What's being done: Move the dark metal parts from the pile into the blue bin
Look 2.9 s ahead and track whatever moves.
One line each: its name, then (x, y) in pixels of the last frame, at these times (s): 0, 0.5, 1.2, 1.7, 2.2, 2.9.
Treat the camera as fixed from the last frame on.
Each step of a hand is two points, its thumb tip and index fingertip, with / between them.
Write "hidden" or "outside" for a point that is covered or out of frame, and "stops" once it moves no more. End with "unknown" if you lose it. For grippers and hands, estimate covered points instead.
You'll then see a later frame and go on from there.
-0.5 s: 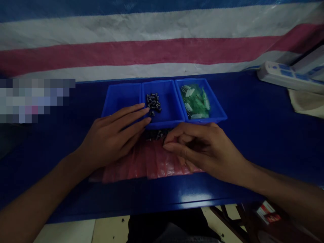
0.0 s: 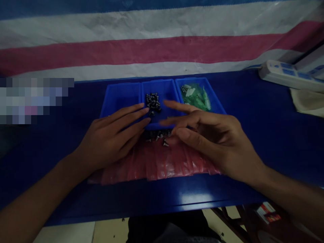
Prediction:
small dark metal screw: (163, 129) (161, 115) (161, 115) (161, 115) (161, 115) hidden
small dark metal screw: hidden hidden (164, 139) (161, 145) (171, 155) (158, 121)
right hand: (172, 134)/(170, 140) (177, 145)/(170, 146) (170, 146)/(165, 149) (167, 147)/(163, 152) (161, 153)/(180, 167) (175, 136)/(158, 129)

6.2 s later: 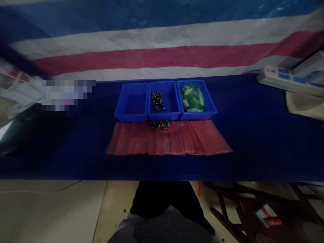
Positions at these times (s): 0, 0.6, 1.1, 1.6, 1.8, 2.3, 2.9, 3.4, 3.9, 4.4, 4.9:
small dark metal screw: hidden hidden hidden hidden (161, 126) (161, 124) (164, 119) (162, 112) (160, 107) (160, 107) hidden
small dark metal screw: hidden hidden hidden hidden hidden hidden hidden hidden hidden (154, 123) (161, 113)

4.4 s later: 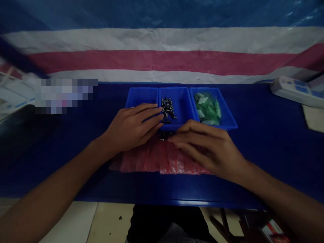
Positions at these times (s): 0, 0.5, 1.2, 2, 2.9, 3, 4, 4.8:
small dark metal screw: (171, 137) (184, 129) hidden hidden hidden hidden hidden hidden
small dark metal screw: hidden hidden hidden hidden (186, 159) (182, 143) hidden hidden
small dark metal screw: hidden hidden hidden hidden hidden hidden (169, 146) (179, 105)
right hand: (177, 144)/(168, 144) (185, 125)/(180, 123) (181, 143)/(172, 145) (183, 143)/(174, 143) (175, 154)/(182, 157) (179, 145)/(182, 145) (175, 152)/(168, 154) (178, 144)/(174, 149)

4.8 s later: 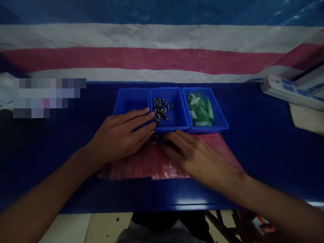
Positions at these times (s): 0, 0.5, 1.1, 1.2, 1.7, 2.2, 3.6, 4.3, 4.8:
small dark metal screw: hidden (163, 139) (165, 125) hidden hidden hidden hidden hidden hidden
right hand: (171, 148)/(168, 153) (172, 144)/(163, 144) (175, 137)/(169, 121) (179, 138)/(170, 116) (175, 150)/(165, 149) (176, 148)/(167, 151) (167, 158)/(168, 153) (168, 152)/(179, 155) (166, 150)/(157, 148)

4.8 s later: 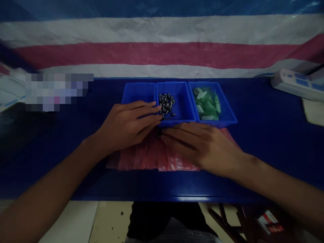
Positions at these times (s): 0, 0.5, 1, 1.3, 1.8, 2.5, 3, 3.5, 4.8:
small dark metal screw: hidden hidden (179, 142) (179, 130) hidden hidden hidden hidden hidden
small dark metal screw: hidden hidden hidden hidden hidden (179, 136) (179, 132) (173, 115) hidden
right hand: (172, 141)/(162, 140) (169, 141)/(164, 142) (176, 152)/(175, 140) (178, 126)/(178, 129) (170, 139)/(163, 140) (177, 139)/(171, 134) (177, 131)/(180, 132) (180, 133)/(167, 132) (181, 131)/(187, 137)

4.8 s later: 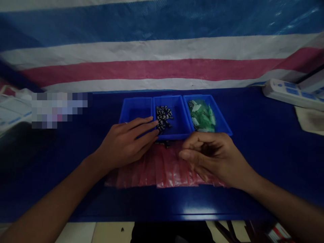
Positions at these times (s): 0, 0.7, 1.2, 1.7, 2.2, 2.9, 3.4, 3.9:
right hand: (178, 153)/(185, 156) (177, 156)/(169, 155) (175, 154)/(174, 160) (178, 156)/(171, 162) (170, 158)/(168, 163) (175, 156)/(164, 155) (170, 157)/(167, 162) (164, 167)/(167, 167)

